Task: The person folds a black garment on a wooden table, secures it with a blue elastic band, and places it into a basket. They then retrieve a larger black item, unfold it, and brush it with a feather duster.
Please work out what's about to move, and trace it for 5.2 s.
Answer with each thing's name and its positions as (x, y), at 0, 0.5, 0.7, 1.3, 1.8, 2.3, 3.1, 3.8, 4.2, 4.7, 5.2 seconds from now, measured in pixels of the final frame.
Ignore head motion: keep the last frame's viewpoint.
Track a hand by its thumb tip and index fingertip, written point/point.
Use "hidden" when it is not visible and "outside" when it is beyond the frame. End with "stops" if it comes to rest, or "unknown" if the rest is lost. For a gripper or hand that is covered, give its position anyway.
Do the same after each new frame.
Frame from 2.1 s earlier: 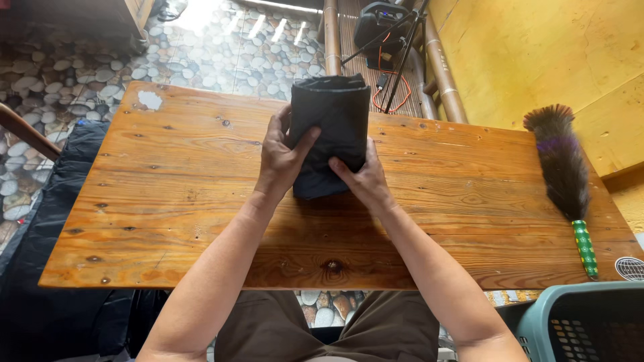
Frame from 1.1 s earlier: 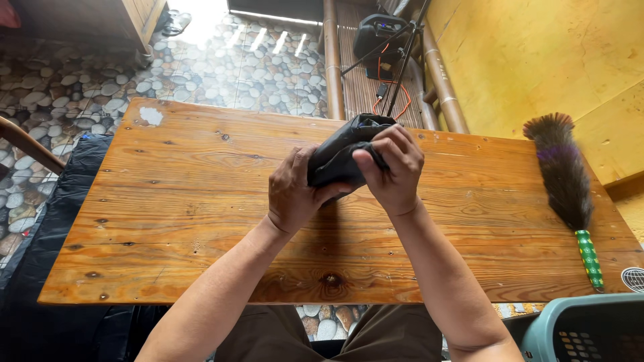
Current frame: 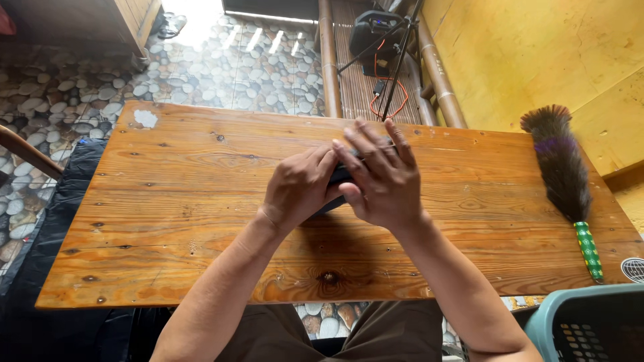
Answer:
folded black garment: (340, 181) (357, 160) (368, 160) (362, 170) (355, 175) (343, 183) (356, 183) (390, 158) (389, 159) (387, 162) (368, 178)
left hand: (358, 180)/(338, 156) (347, 141)/(323, 104) (356, 168)/(338, 136) (348, 158)/(339, 146) (332, 138)/(323, 139) (337, 140)/(318, 160) (353, 153)/(331, 143) (373, 176)/(349, 148) (367, 174)/(350, 156) (361, 171)/(350, 165) (359, 169)/(336, 175)
right hand: (340, 190)/(332, 143) (404, 129)/(387, 143) (418, 128)/(398, 141) (404, 133)/(385, 150) (389, 136)/(382, 162) (352, 153)/(364, 158) (355, 147)/(364, 150) (421, 129)/(413, 137) (418, 128)/(412, 136) (409, 128)/(409, 138) (374, 148)/(378, 149)

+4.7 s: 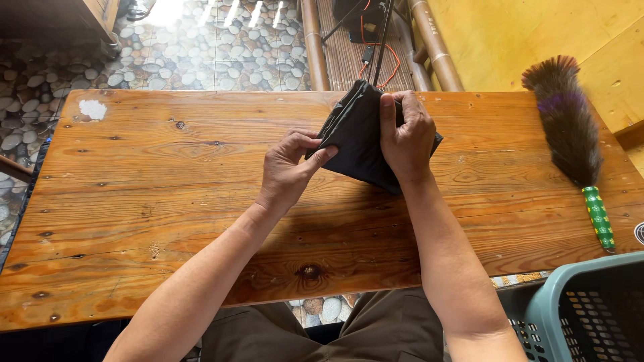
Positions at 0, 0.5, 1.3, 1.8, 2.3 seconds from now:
folded black garment: (364, 137) (342, 158) (320, 168) (311, 167) (309, 169)
left hand: (335, 150)/(323, 143) (331, 148)/(306, 157) (299, 115)/(302, 133) (288, 116)/(263, 102) (292, 127)/(281, 116)
right hand: (385, 94)/(388, 106) (343, 121)/(351, 122) (314, 125)/(324, 133) (287, 113)/(304, 134) (286, 115)/(304, 133)

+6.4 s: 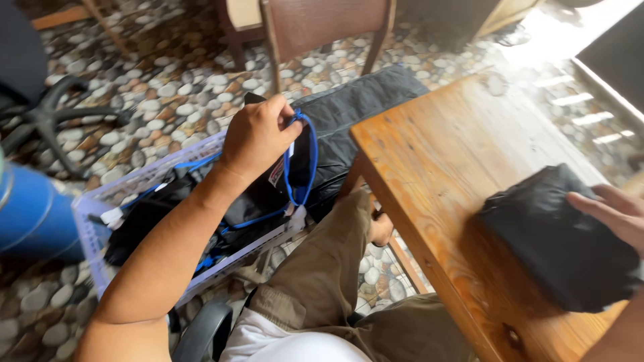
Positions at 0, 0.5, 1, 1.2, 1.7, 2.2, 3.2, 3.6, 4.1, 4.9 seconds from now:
folded black garment: (560, 239) (619, 287) outside outside outside outside outside outside outside outside
black VISION pouch with blue trim: (280, 166) (443, 131) (611, 192) outside outside outside outside outside outside outside
left hand: (300, 124)/(286, 122) (524, 128)/(517, 119) outside outside outside outside outside outside outside outside
right hand: (573, 195)/(593, 184) outside outside outside outside outside outside outside outside outside

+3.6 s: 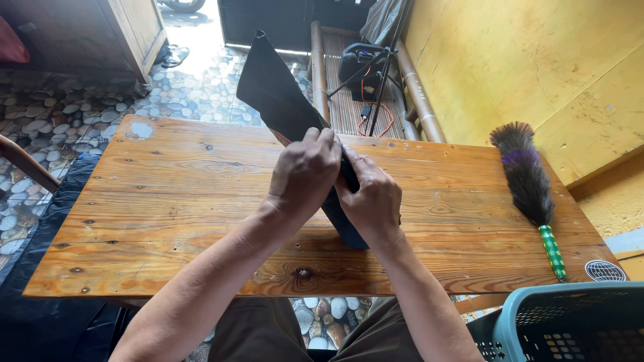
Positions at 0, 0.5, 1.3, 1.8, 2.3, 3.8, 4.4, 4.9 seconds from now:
folded black garment: (342, 209) (348, 210) (344, 190) (346, 197) (330, 196) (330, 208) (326, 218) hidden
black VISION pouch with blue trim: (282, 99) (291, 85) (335, 75) (343, 95) (339, 105) (348, 140) (338, 164) (335, 178)
left hand: (324, 153)/(328, 150) (345, 155)/(363, 129) (311, 145)/(297, 117) (343, 170)/(329, 150) (324, 170)/(307, 148) (322, 190)/(311, 167) (321, 198)/(312, 165) (320, 209)/(310, 181)
right hand: (337, 173)/(342, 147) (351, 172)/(366, 128) (359, 158)/(374, 136) (373, 163)/(385, 141) (348, 189)/(357, 156) (354, 189)/(358, 163) (351, 203)/(356, 170) (344, 212)/(347, 187)

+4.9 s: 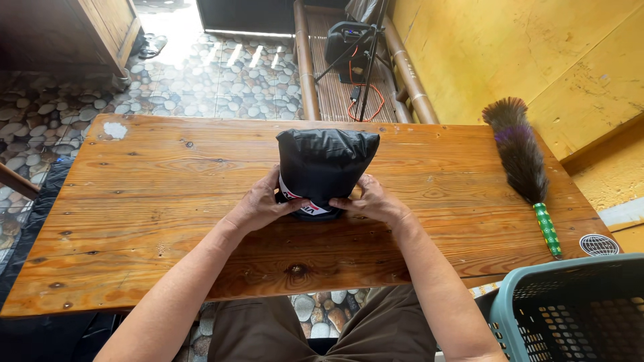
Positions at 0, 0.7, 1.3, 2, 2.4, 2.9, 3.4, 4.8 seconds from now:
folded black garment: hidden hidden hidden (352, 110) (344, 150) (337, 153) (334, 150) (342, 153)
black VISION pouch with blue trim: (324, 171) (323, 174) (309, 137) (290, 116) (337, 182) (328, 186) (329, 187) (332, 182)
left hand: (309, 205)/(298, 175) (309, 201)/(298, 177) (304, 170)/(293, 160) (303, 145)/(316, 145) (333, 168)/(330, 126) (322, 151)/(318, 154) (323, 152)/(317, 155) (326, 164)/(315, 163)
right hand: (336, 204)/(337, 178) (331, 206)/(331, 177) (325, 175)/(333, 153) (323, 134)/(335, 123) (351, 169)/(345, 142) (344, 169)/(340, 139) (346, 157)/(344, 156) (371, 168)/(363, 162)

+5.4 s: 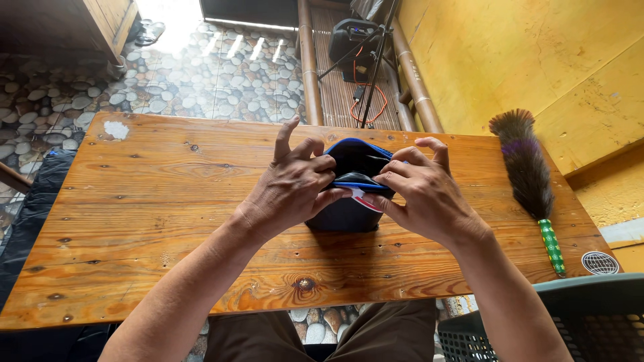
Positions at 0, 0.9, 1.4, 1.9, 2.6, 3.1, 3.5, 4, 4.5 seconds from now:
left hand: (349, 194)/(326, 183) (351, 193)/(324, 188) (351, 190)/(323, 187) (349, 192)/(330, 183) (354, 192)/(339, 191) (350, 198)/(345, 192) (343, 196)/(344, 183) (343, 193)/(325, 188) (347, 201)/(352, 185)
right hand: (364, 197)/(375, 184) (365, 191)/(375, 183) (363, 191)/(369, 179) (367, 185)/(368, 183) (370, 187)/(370, 186) (371, 194)/(374, 188) (370, 185)/(366, 167) (367, 184)/(366, 178) (370, 182)/(366, 176)

